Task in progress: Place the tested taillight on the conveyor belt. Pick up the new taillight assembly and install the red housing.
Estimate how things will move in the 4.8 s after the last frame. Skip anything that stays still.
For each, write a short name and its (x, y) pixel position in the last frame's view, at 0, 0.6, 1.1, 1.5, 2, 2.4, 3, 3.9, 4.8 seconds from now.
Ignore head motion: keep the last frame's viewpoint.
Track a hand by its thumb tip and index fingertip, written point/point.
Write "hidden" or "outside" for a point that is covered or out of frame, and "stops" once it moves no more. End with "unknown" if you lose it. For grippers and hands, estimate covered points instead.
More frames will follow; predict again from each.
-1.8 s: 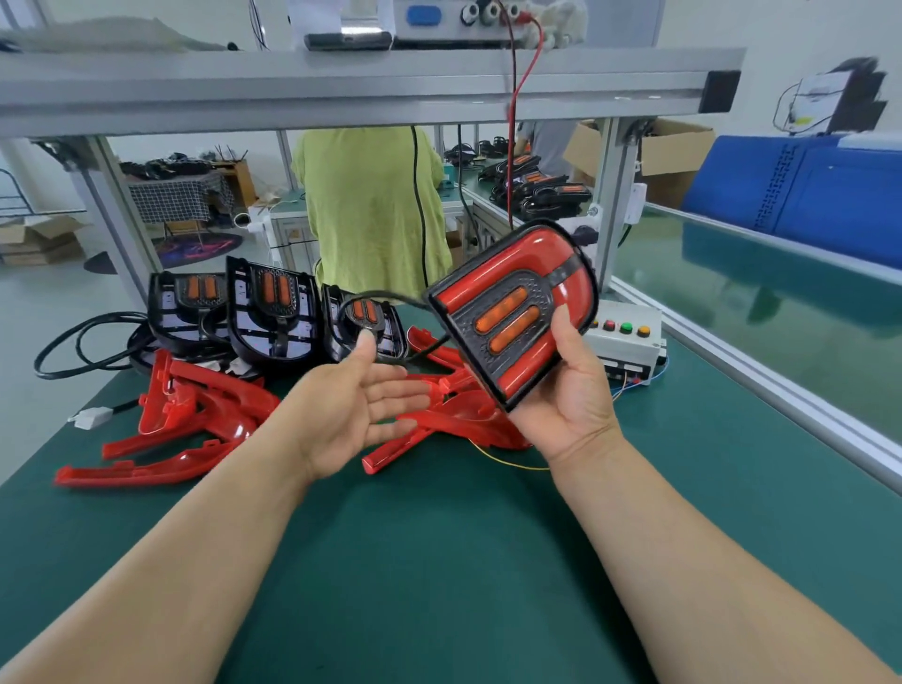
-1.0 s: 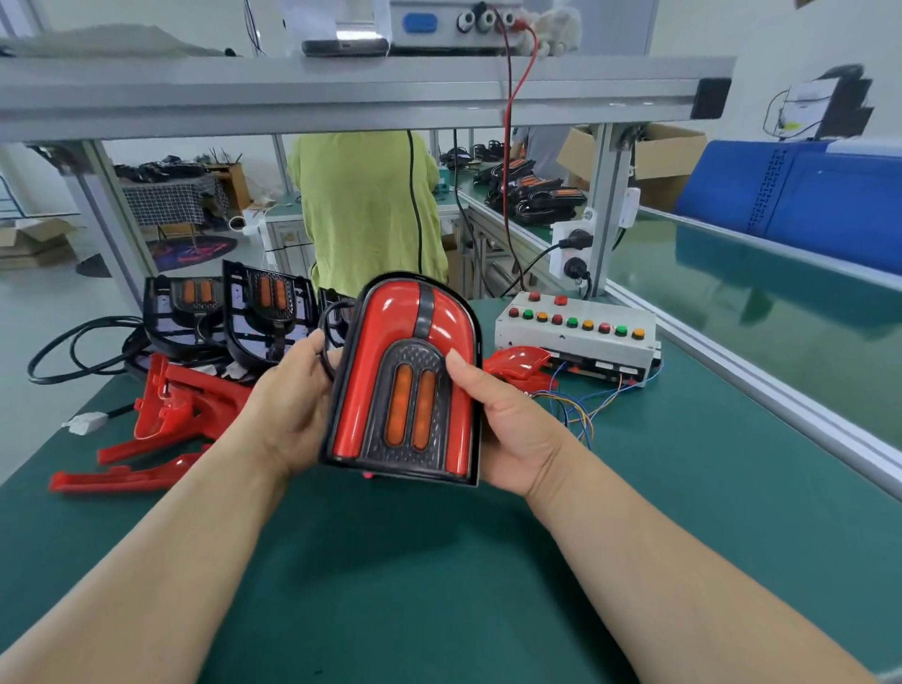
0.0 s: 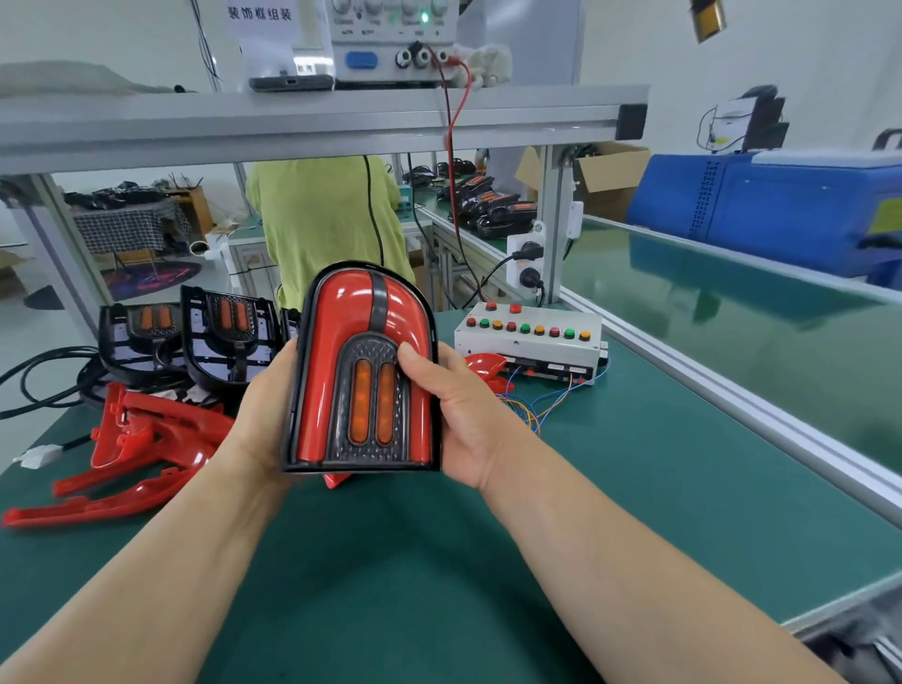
red and black taillight: (366, 371) (445, 344) (567, 311) (729, 303) outside outside outside outside outside
left hand: (333, 330)/(368, 337) (380, 311)/(433, 341) (535, 299)/(576, 312) (723, 290)/(786, 303) outside outside outside outside (486, 327)/(495, 324)
right hand: (390, 353)/(400, 352) (468, 323)/(453, 330) (656, 272)/(615, 290) (897, 263)/(827, 284) outside outside outside outside (513, 336)/(497, 315)

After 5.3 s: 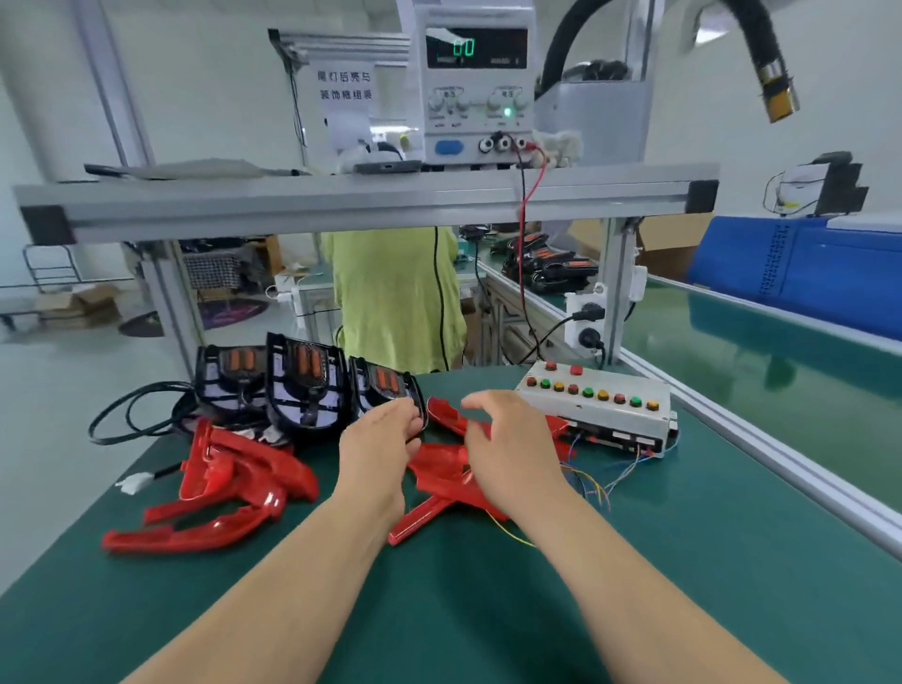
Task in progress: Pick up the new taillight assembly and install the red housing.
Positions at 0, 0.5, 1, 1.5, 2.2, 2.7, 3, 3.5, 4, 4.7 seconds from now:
black taillight assembly with cable: (386, 389) (386, 389) (386, 389) (388, 401) (399, 373) (470, 367) (478, 374) (467, 383) (487, 390) (539, 413)
left hand: (409, 407)/(413, 402) (356, 421)/(348, 410) (363, 406)/(336, 409) (357, 406)/(338, 405) (371, 418)/(385, 410) (474, 412)/(465, 405) (393, 413)/(382, 406) (404, 413)/(417, 421) (432, 433)/(451, 448) (385, 437)/(392, 426)
right hand: (476, 420)/(459, 400) (476, 447)/(461, 423) (470, 460)/(460, 432) (465, 463)/(458, 437) (455, 447)/(464, 419) (514, 392)/(475, 389) (532, 396)/(502, 387) (528, 405)/(494, 401) (541, 403)/(508, 398) (555, 383)/(479, 393)

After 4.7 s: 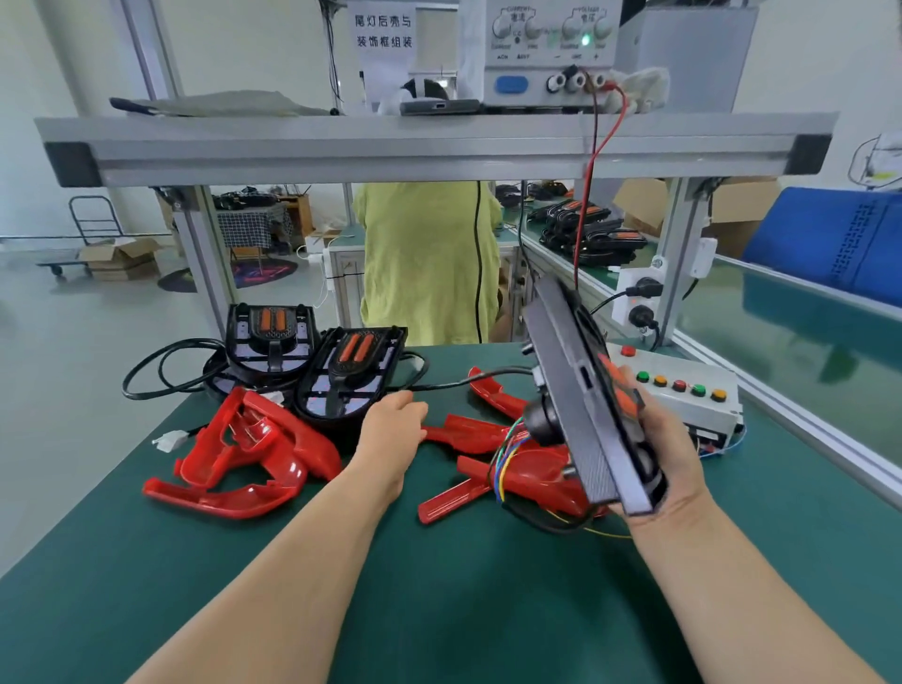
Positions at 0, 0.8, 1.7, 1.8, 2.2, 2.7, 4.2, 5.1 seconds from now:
black taillight assembly with cable: (592, 398) (545, 466) (419, 494) (418, 500) (434, 527) (456, 530) (456, 530) (477, 515)
curved red housing piece: (514, 458) (514, 458) (514, 458) (514, 458) (514, 458) (514, 458) (541, 437) (482, 397)
left hand: (420, 411)/(428, 400) (405, 393)/(434, 372) (431, 399)/(446, 409) (424, 409)/(436, 421) (365, 405)/(372, 425) (385, 415)/(377, 425) (502, 435)/(514, 417) (435, 415)/(443, 399)
right hand: (622, 367)/(532, 373) (576, 383)/(524, 399) (494, 447)/(464, 454) (493, 461)/(468, 463) (520, 511)/(510, 516) (562, 437)/(556, 434) (532, 455)/(518, 413) (533, 460)/(535, 472)

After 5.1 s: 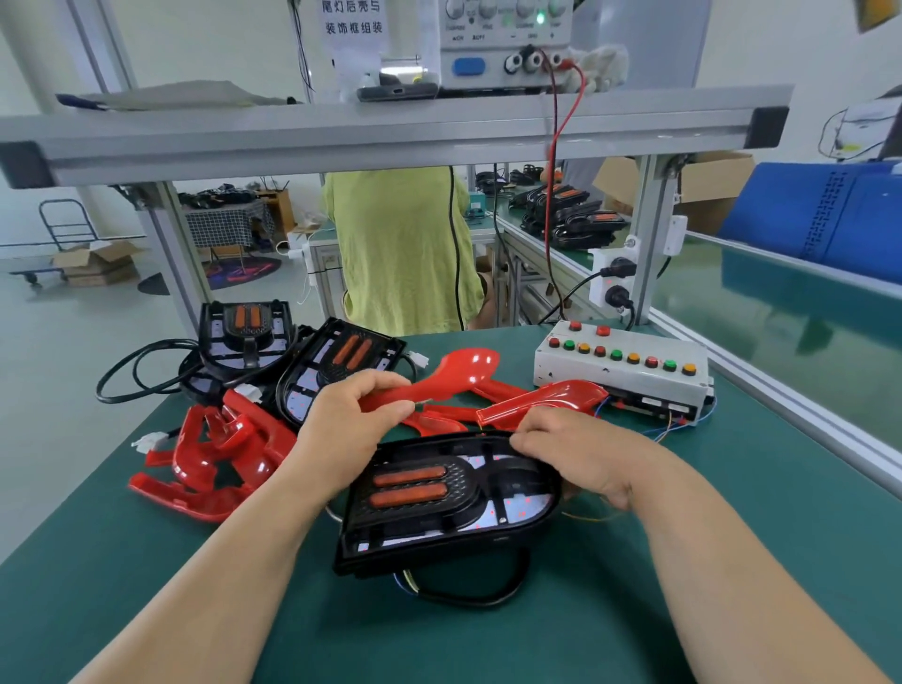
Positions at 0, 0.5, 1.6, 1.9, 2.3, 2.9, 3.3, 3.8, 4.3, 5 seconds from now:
black taillight assembly with cable: (451, 496) (465, 465) (452, 422) (448, 427) (447, 428) (451, 428) stops
curved red housing piece: (441, 379) (463, 386) (475, 451) (469, 453) (468, 454) (464, 461) (455, 453) stops
left hand: (410, 402)/(416, 386) (427, 416)/(442, 382) (422, 470)/(444, 433) (424, 471)/(442, 432) (420, 477)/(445, 440) (429, 484)/(446, 448) (386, 437)/(379, 442) (397, 461)/(408, 474) (404, 456)/(408, 463) (374, 428)/(363, 465)
right hand: (507, 441)/(510, 453) (515, 407)/(497, 413) (521, 382)/(488, 387) (515, 387)/(484, 392) (520, 380)/(475, 386) (478, 426)/(480, 389) (489, 418)/(482, 389) (483, 423)/(482, 390) (486, 420)/(478, 389) (500, 401)/(487, 384)

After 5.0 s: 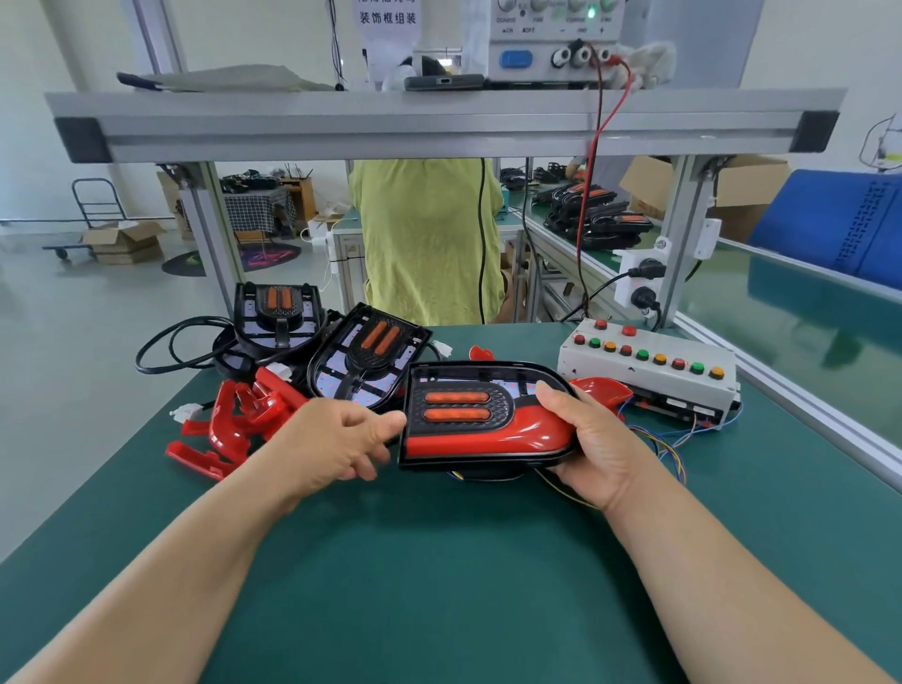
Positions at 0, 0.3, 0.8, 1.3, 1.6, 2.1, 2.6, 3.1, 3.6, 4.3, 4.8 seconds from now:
black taillight assembly with cable: (486, 415) (489, 419) (489, 421) (490, 423) (487, 426) (486, 427) (483, 433) (479, 450) (473, 453) stops
curved red housing piece: (493, 440) (495, 444) (495, 446) (497, 447) (495, 449) (494, 453) (494, 460) (490, 473) (487, 479) (481, 480) (480, 485)
curved red housing piece: (286, 391) (286, 391) (286, 391) (313, 422) (316, 423) (313, 420) (345, 330) (457, 370) (473, 390) (476, 401) (478, 407)
left hand: (406, 411)/(393, 446) (323, 395)/(319, 399) (306, 397)/(311, 402) (280, 382)/(291, 382) (292, 412)/(311, 378) (286, 400)/(314, 385) (341, 371)/(354, 335) (416, 389)/(424, 352) (430, 398)/(440, 371) (439, 408)/(449, 385) (444, 412)/(452, 391)
right hand: (529, 392)/(515, 375) (534, 387)/(516, 381) (533, 387)/(513, 380) (532, 388)/(512, 381) (529, 391)/(510, 385) (532, 386)/(510, 386) (548, 378)/(516, 388) (541, 379)/(507, 386) (536, 378)/(499, 383) (533, 377)/(493, 378) (487, 423)/(490, 386)

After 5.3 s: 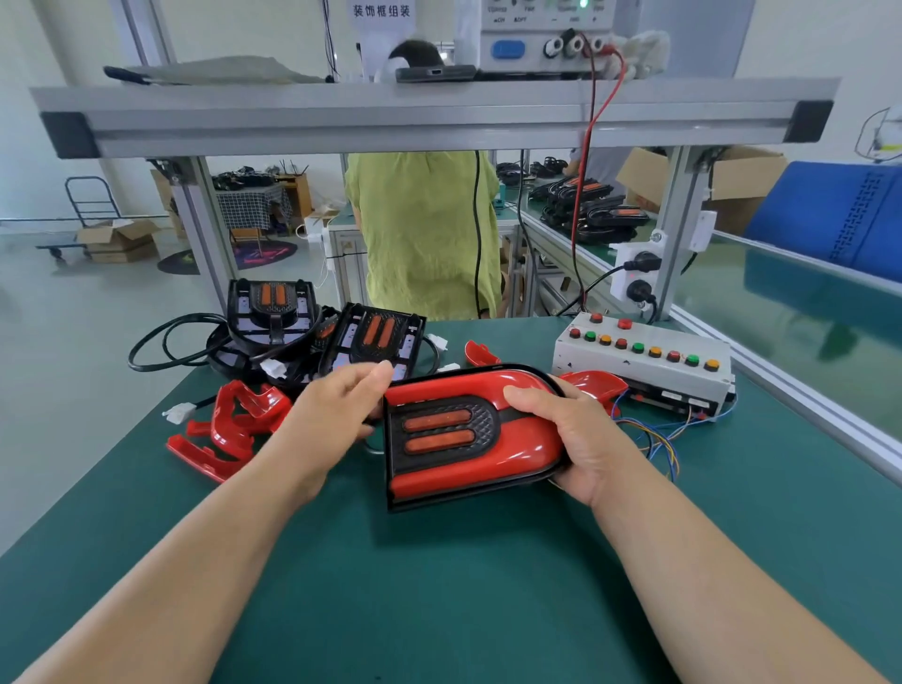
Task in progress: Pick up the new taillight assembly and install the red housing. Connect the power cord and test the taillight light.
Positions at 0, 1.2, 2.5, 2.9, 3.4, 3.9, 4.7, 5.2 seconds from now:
black taillight assembly with cable: (474, 434) (462, 443) (456, 436) (458, 434) (466, 442) (470, 447) (468, 493) (469, 491)
curved red housing piece: (483, 467) (474, 476) (467, 473) (468, 469) (474, 478) (481, 481) (473, 535) (475, 533)
curved red housing piece: (468, 385) (463, 395) (456, 391) (458, 387) (465, 395) (467, 399) (492, 448) (490, 446)
left hand: (388, 364)/(401, 375) (394, 384)/(424, 400) (391, 381)/(408, 396) (393, 376)/(415, 389) (387, 381)/(419, 398) (395, 390)/(423, 405) (412, 414)/(433, 432) (396, 392)/(403, 435)
right hand: (500, 403)/(498, 381) (497, 399)/(482, 388) (493, 400)/(483, 380) (498, 397)/(486, 376) (508, 373)/(479, 379) (503, 405)/(489, 391) (633, 362)/(631, 353) (604, 414)/(605, 412)

